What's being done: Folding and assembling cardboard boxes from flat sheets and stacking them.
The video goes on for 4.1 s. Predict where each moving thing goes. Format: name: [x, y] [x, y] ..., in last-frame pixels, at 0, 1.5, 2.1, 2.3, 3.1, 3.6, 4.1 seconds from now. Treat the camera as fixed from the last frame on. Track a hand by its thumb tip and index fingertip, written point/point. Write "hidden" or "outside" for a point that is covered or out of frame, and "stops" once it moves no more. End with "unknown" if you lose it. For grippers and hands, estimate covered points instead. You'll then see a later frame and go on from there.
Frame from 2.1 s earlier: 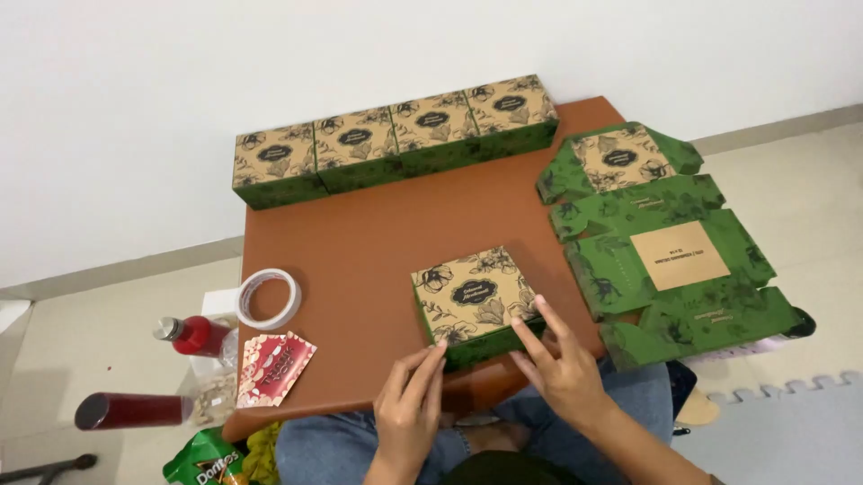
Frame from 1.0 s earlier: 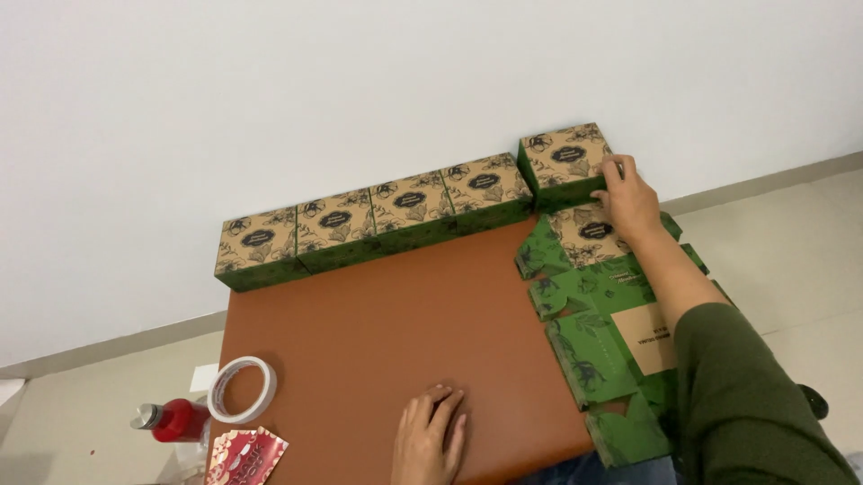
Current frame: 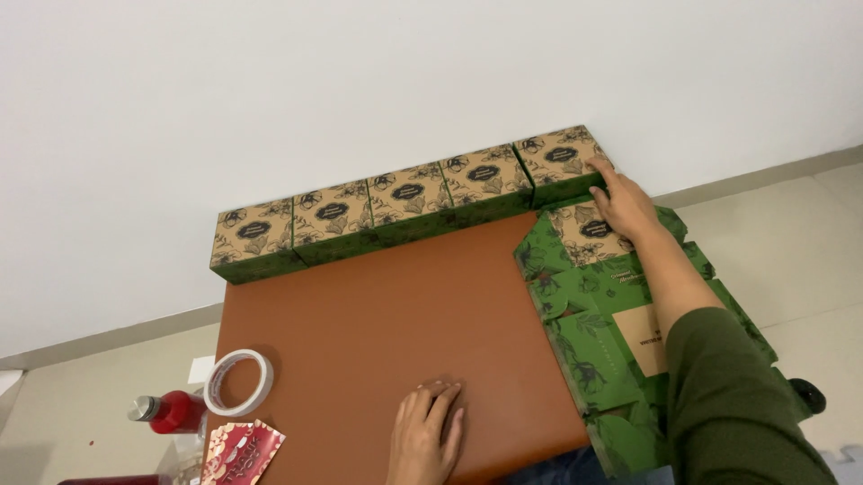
assembled green and tan floral box: [564, 163] [543, 162] stops
green and tan die-cut cardboard sheet: [634, 321] [634, 321] [635, 322] [631, 317] [632, 303] [442, 361] [407, 390]
left hand: [460, 413]/[459, 387] [561, 453]/[569, 409] [562, 457]/[572, 414] [563, 457]/[574, 410] [581, 473]/[578, 410] outside/[448, 475] [374, 456]/[370, 429]
right hand: [596, 190]/[590, 161] [611, 436]/[600, 400] [612, 441]/[602, 398] [606, 442]/[601, 392] [751, 387]/[754, 389] [601, 415]/[613, 411] [518, 464]/[554, 416]

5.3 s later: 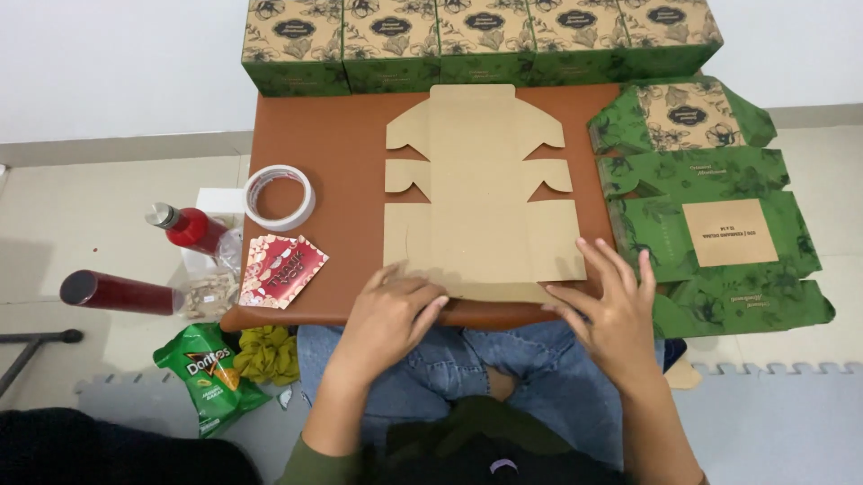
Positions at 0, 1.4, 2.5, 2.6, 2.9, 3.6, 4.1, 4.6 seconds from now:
green and tan die-cut cardboard sheet: [479, 209] [476, 201] [483, 251] [483, 256] [483, 223] stops
left hand: [444, 303]/[445, 295] [415, 257]/[418, 245] [395, 347]/[418, 313] [387, 355]/[416, 322] [401, 246]/[392, 253] [406, 243]/[381, 224] stops
right hand: [546, 302]/[550, 293] [500, 282]/[523, 239] [580, 348]/[561, 315] [588, 352]/[567, 320] [560, 236]/[603, 210] [408, 295]/[424, 241] [534, 267]/[561, 227] [408, 293]/[412, 245]

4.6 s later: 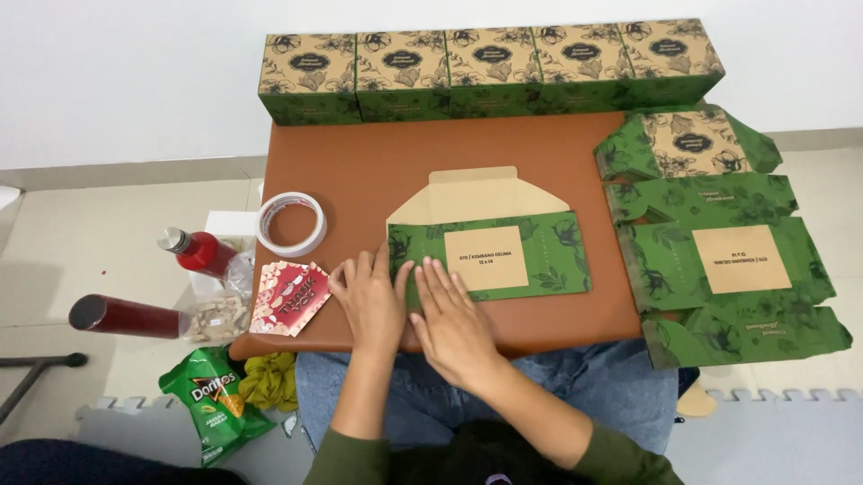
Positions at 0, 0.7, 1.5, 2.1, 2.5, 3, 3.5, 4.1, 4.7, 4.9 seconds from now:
green and tan die-cut cardboard sheet: [484, 241] [471, 247] [478, 255] [473, 258] [475, 258] [478, 256] [490, 261] [449, 276] [441, 274] [452, 273]
left hand: [413, 266]/[388, 246] [393, 215]/[384, 203] [490, 268]/[481, 227] [487, 269]/[477, 229] [489, 271]/[479, 230] [502, 279]/[488, 228] [508, 303]/[488, 277] [417, 314]/[403, 268] [441, 291]/[444, 257] [446, 293]/[445, 257]
right hand: [413, 316]/[418, 269] [539, 276]/[540, 256] [502, 322]/[536, 271] [514, 316]/[536, 274] [510, 258]/[535, 225] [520, 325]/[540, 280] [560, 295]/[558, 279] [484, 276]/[478, 247] [466, 303]/[467, 261] [450, 218]/[463, 182]

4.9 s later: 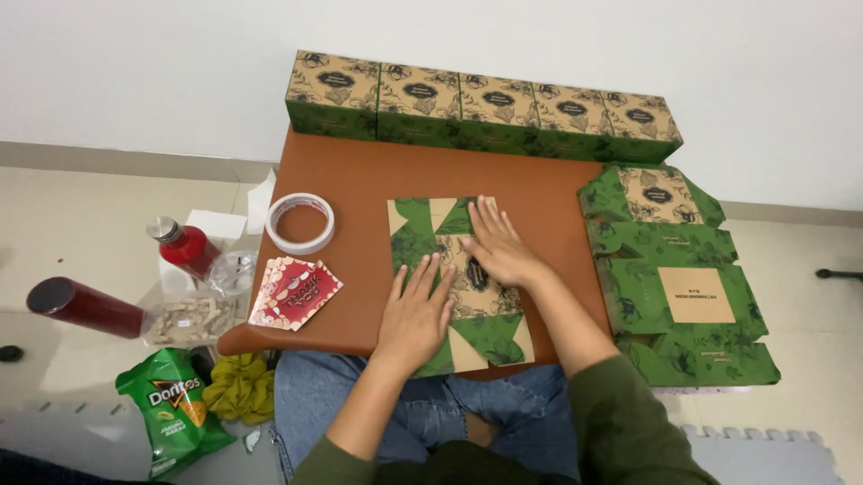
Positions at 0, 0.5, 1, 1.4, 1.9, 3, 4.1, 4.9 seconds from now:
green and tan die-cut cardboard sheet: [457, 284] [449, 283] [458, 281] [458, 284] [458, 285] [496, 230] [493, 240] [485, 240]
left hand: [453, 301]/[454, 268] [449, 300]/[450, 267] [452, 300]/[453, 267] [452, 302]/[453, 268] [443, 298]/[421, 255] [456, 300]/[476, 282] [503, 322]/[489, 303] [503, 310]/[487, 277]
right hand: [460, 233]/[471, 205] [478, 345]/[482, 296] [465, 224]/[473, 196] [466, 300]/[480, 256] [535, 322]/[525, 302] [570, 298]/[545, 284] [522, 342]/[525, 307] [527, 335]/[522, 306]

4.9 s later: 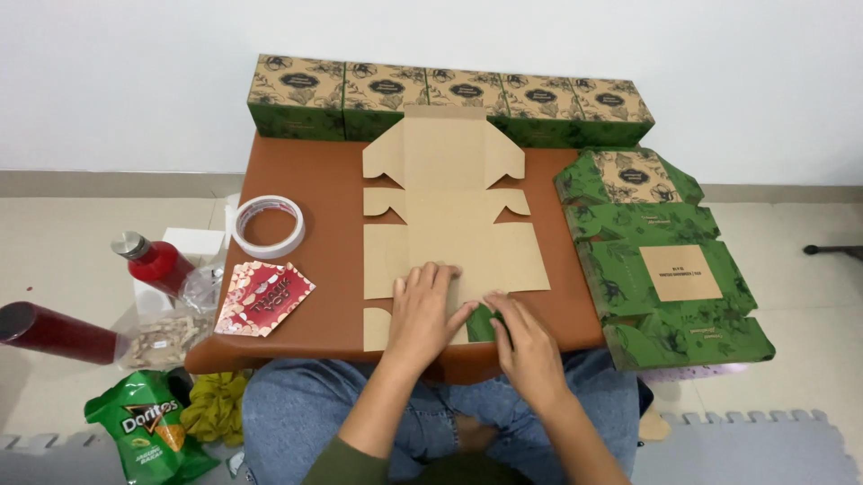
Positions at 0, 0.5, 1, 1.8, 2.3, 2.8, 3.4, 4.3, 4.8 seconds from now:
green and tan die-cut cardboard sheet: [448, 234] [446, 235] [449, 233] [450, 231] [450, 230] [447, 231] [448, 231] [443, 227] [461, 224]
left hand: [472, 303]/[453, 271] [477, 306]/[459, 248] [482, 304]/[468, 267] [485, 304]/[472, 267] [484, 304]/[471, 268] [482, 302]/[469, 266] [483, 302]/[470, 266] [373, 366]/[333, 332] [474, 378]/[455, 325]
right hand: [497, 327]/[489, 297] [501, 324]/[512, 283] [493, 246]/[481, 225] [488, 237]/[477, 219] [485, 236]/[489, 209] [483, 217]/[480, 188] [459, 207]/[467, 189] [489, 326]/[485, 287] [463, 347]/[466, 291]

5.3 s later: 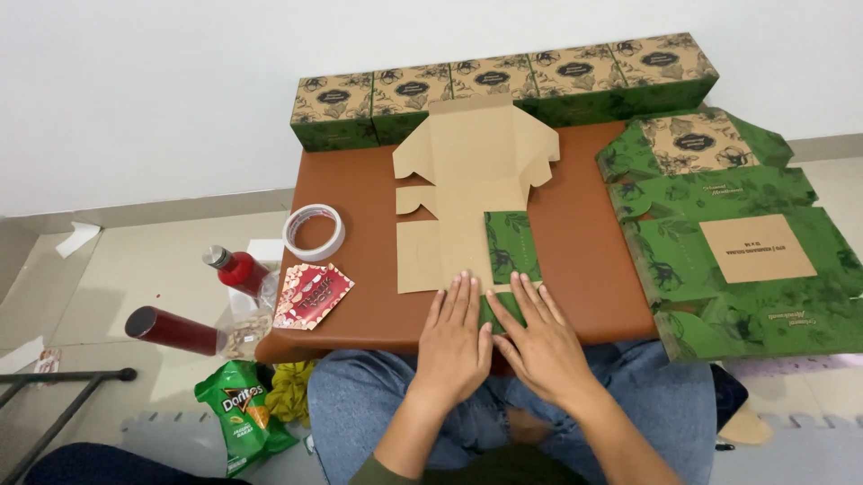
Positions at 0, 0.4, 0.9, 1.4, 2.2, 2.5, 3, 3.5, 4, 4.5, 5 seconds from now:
green and tan die-cut cardboard sheet: [477, 222] [478, 222] [476, 223] [482, 224] [480, 225] [486, 261] stops
left hand: [486, 328]/[471, 281] [498, 388]/[479, 332] [477, 338]/[435, 297] [498, 331]/[464, 282] [467, 250]/[462, 218] [475, 288]/[466, 253] [475, 294]/[439, 253] [475, 271]/[453, 235] [483, 275]/[453, 244] [466, 241]/[451, 220] [468, 228]/[450, 206]
right hand: [495, 338]/[491, 291] [491, 338]/[491, 293] [493, 329]/[491, 294] [493, 333]/[493, 297] [491, 323]/[490, 277] [501, 364]/[496, 316] [504, 373]/[499, 326] stops

